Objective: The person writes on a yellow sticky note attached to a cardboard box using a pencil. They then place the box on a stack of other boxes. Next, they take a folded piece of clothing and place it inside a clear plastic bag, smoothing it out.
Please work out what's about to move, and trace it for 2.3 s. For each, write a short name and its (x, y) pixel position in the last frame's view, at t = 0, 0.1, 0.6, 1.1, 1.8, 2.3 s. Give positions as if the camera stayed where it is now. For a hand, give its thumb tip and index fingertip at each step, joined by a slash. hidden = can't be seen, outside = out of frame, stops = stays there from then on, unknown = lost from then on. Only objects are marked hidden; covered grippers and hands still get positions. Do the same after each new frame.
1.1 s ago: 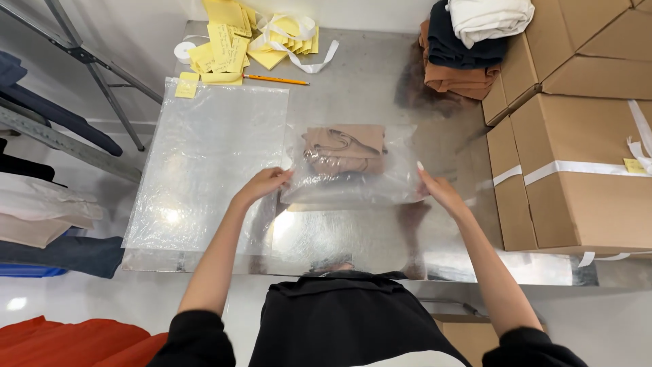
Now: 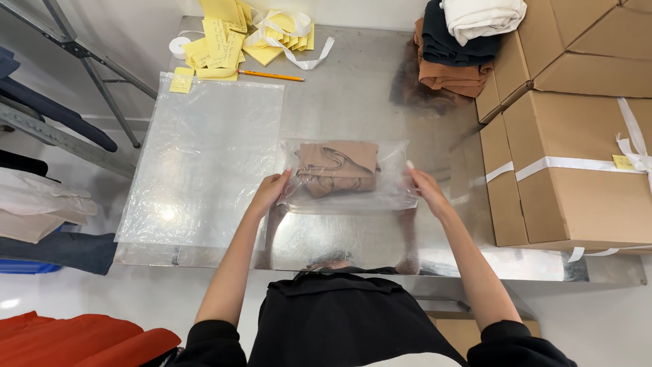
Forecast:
left hand: (291, 170)/(291, 186) (292, 172)/(290, 185) (281, 158)/(275, 151) (325, 155)/(318, 138) stops
right hand: (410, 166)/(402, 172) (399, 173)/(400, 177) (401, 158)/(414, 140) (335, 156)/(345, 134) (335, 159)/(346, 137) (336, 161)/(347, 139)

